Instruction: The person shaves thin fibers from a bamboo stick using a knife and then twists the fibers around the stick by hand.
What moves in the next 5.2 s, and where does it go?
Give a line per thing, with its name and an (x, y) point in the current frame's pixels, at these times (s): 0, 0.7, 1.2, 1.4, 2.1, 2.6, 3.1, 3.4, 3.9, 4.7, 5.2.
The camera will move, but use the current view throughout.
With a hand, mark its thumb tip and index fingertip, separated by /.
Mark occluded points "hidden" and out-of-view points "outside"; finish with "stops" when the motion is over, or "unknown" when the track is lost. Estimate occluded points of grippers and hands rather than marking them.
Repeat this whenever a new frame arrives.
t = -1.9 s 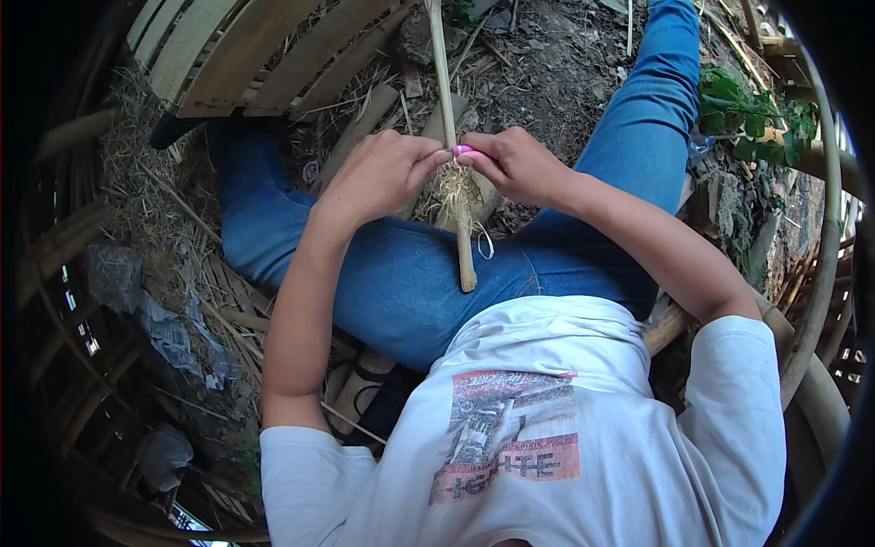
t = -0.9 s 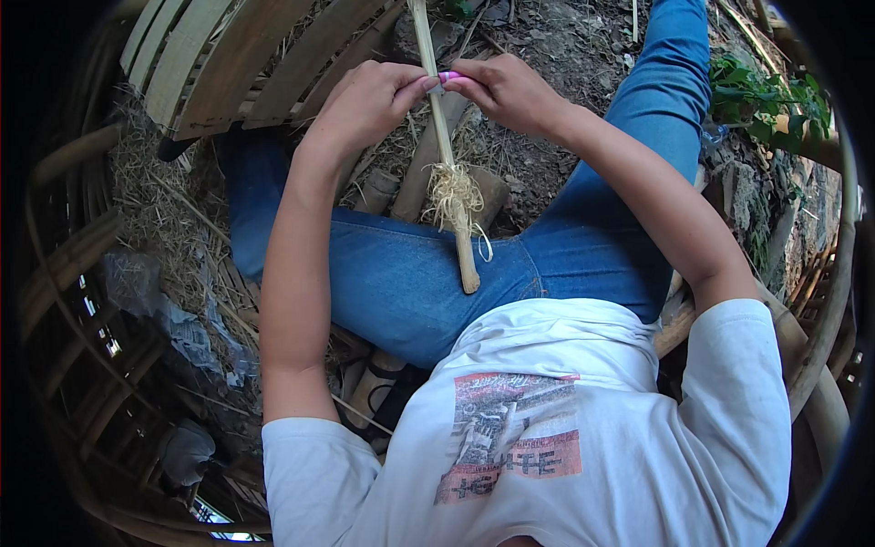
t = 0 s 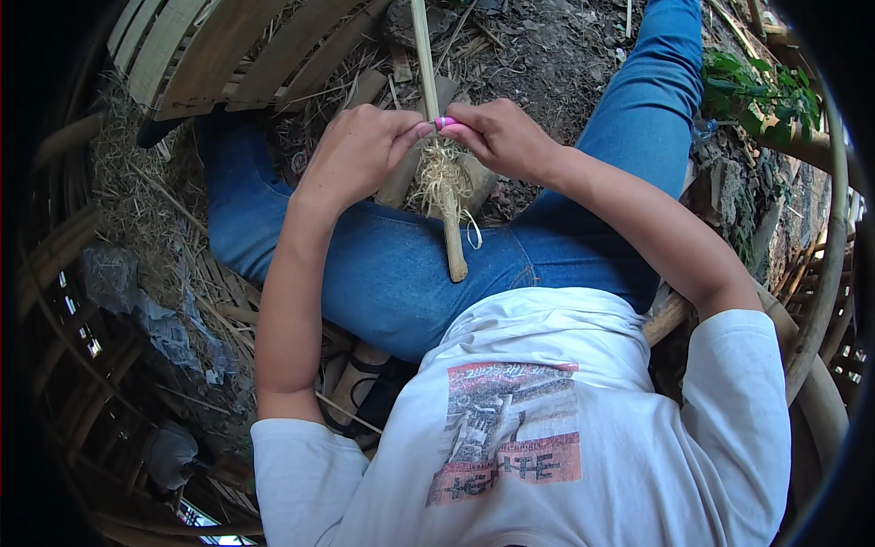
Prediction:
knife with pink handle: (435, 126) (427, 85) (434, 108) (436, 125) (426, 63) (430, 78) (442, 133) (440, 121) (429, 63) (436, 113) (440, 136)
left hand: (429, 126)/(415, 131) (418, 85)/(410, 88) (422, 111)/(416, 109) (422, 125)/(418, 124) (413, 62)/(410, 64) (421, 78)/(411, 85) (433, 135)/(424, 141) (430, 128)/(425, 131) (418, 62)/(406, 63) (423, 106)/(409, 110) (428, 132)/(413, 138)
right hand: (442, 131)/(451, 125) (436, 91)/(444, 81) (442, 113)/(452, 107) (444, 127)/(453, 122) (432, 65)/(441, 56) (441, 79)/(444, 72) (447, 139)/(459, 132) (447, 129)/(458, 117) (434, 67)/(441, 62) (443, 116)/(450, 114) (447, 135)/(453, 135)

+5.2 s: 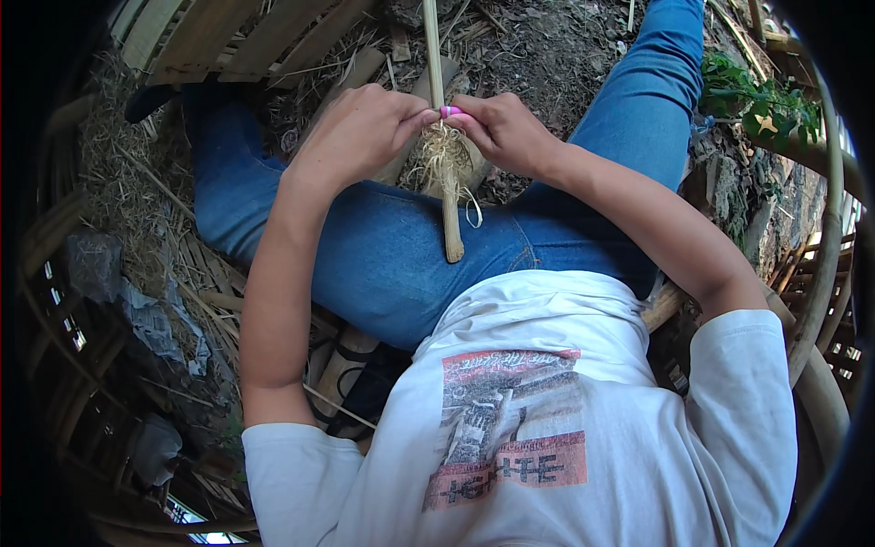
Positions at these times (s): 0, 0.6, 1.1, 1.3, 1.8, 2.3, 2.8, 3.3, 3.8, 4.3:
knife with pink handle: (440, 114) (430, 49) (426, 45) (427, 54) (436, 60) (443, 111) (435, 40) (436, 43) (443, 54) (463, 96)
left hand: (429, 109)/(412, 115) (416, 47)/(406, 50) (420, 44)/(409, 53) (422, 60)/(423, 57) (430, 66)/(429, 61) (437, 117)/(430, 122) (431, 45)/(431, 56) (435, 50)/(448, 51) (442, 60)/(454, 66) (454, 98)/(454, 109)
right hand: (448, 113)/(453, 114) (440, 48)/(446, 44) (438, 47)/(443, 42) (437, 57)/(447, 50) (448, 60)/(454, 55) (453, 118)/(463, 107) (446, 32)/(448, 29) (444, 42)/(475, 45) (452, 53)/(477, 52) (468, 100)/(478, 98)

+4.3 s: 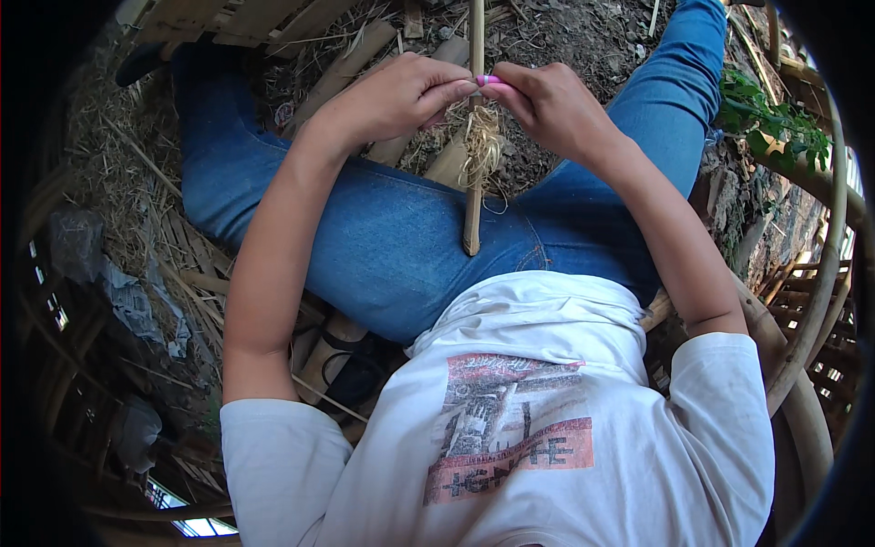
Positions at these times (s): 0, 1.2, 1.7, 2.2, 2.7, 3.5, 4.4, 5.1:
knife with pink handle: (479, 82) (457, 22) (451, 59) (456, 85) (451, 16) (452, 86) outside (455, 22)
left hand: (469, 84)/(468, 94) (454, 19)/(425, 31) (451, 58)/(410, 77) (449, 85)/(421, 102) (442, 12)/(407, 32) (441, 84)/(426, 87) outside/(411, 11) (440, 20)/(407, 33)
right hand: (485, 88)/(493, 86) (465, 25)/(470, 26) (457, 63)/(461, 64) (463, 91)/(470, 84) (460, 20)/(464, 14) (458, 91)/(463, 85) outside/(481, 1) (464, 26)/(475, 32)

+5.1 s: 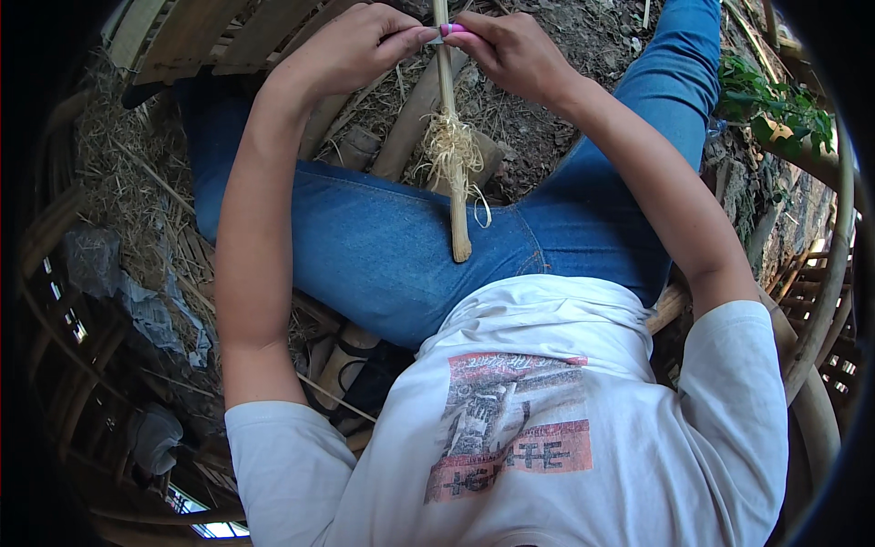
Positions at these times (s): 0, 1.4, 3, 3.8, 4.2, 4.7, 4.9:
knife with pink handle: (440, 33) outside (443, 104) (434, 7) (440, 43) (444, 101) (441, 81)
left hand: (426, 33)/(396, 48) outside/(417, 8) (435, 104)/(426, 110) (422, 9)/(422, 5) (428, 42)/(427, 39) (436, 105)/(433, 105) (433, 81)/(428, 86)
right hand: (449, 37)/(462, 41) outside/(451, 11) (447, 101)/(452, 98) (436, 10)/(444, 10) (441, 45)/(449, 46) (450, 102)/(464, 101) (449, 76)/(457, 78)

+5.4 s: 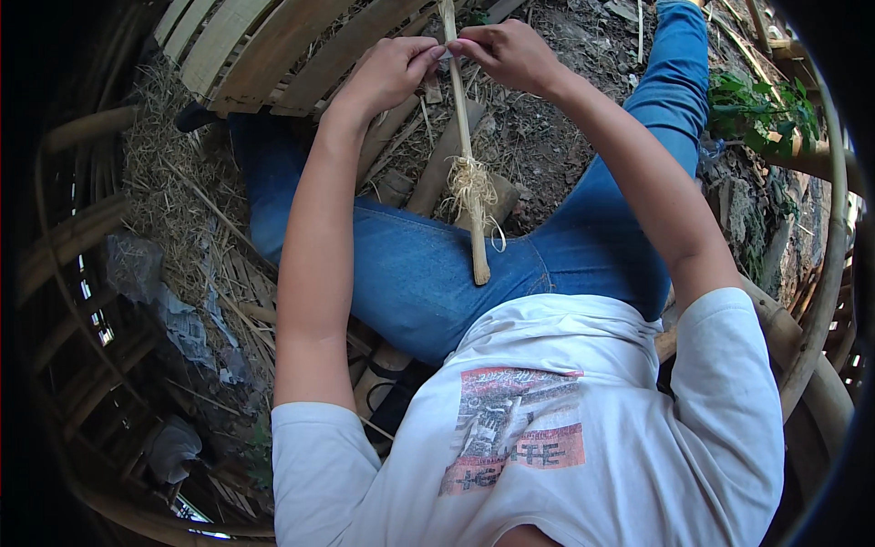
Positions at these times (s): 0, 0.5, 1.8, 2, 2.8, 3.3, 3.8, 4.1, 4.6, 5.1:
knife with pink handle: (447, 51) (453, 67) (452, 118) (440, 52) (444, 58) (458, 121) (462, 144) (462, 113) (493, 58) (507, 47)
left hand: (439, 49)/(437, 52) (444, 67)/(441, 66) (449, 119)/(445, 128) (440, 51)/(430, 61) (439, 56)/(436, 64) (454, 123)/(445, 133) (456, 146)/(456, 150) (442, 102)/(439, 102) (452, 128)/(487, 141) (463, 131)/(484, 149)
right hand: (454, 42)/(455, 42) (453, 65)/(457, 65) (461, 116)/(475, 111) (449, 49)/(460, 48) (449, 55)/(455, 52) (462, 120)/(475, 119) (466, 140)/(475, 145) (472, 108)/(476, 119) (507, 50)/(508, 82) (523, 40)/(522, 73)

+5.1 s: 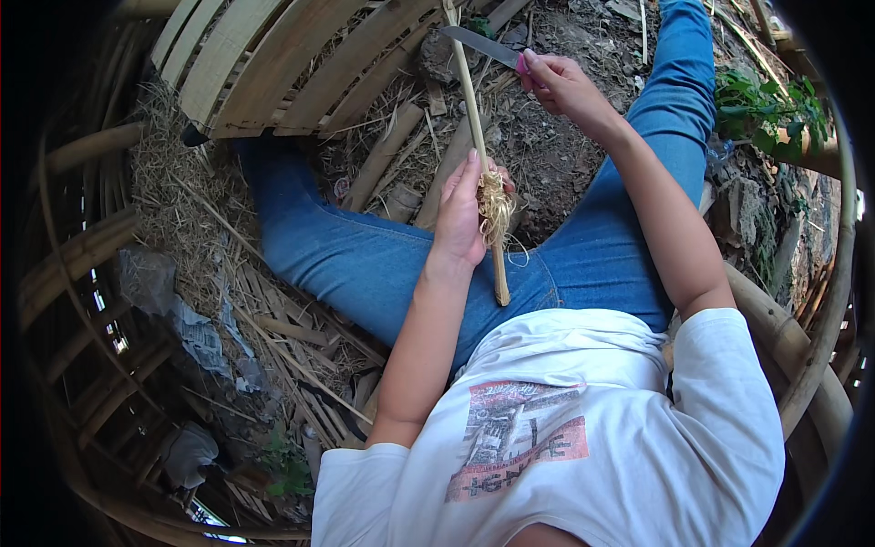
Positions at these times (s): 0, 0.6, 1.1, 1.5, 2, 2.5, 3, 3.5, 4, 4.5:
knife with pink handle: (509, 56) (510, 53) (505, 57) (505, 60) (505, 62) (467, 65) (448, 36) (455, 41) (453, 38) (461, 56)
left hand: (468, 146)/(490, 163) (463, 95)/(482, 116) (456, 107)/(480, 128) (480, 100)/(482, 106) (454, 104)/(477, 106) (398, 49)/(394, 47) (442, 31)/(435, 52) (447, 33)/(444, 42) (448, 32)/(446, 37) (454, 49)/(453, 55)
right hand: (525, 49)/(526, 82) (527, 46)/(528, 80) (522, 48)/(526, 81) (520, 53)/(510, 78) (519, 53)/(512, 81) (482, 54)/(485, 63) (454, 27)/(467, 33) (462, 29)/(468, 33) (465, 27)/(474, 32) (469, 43)/(475, 52)

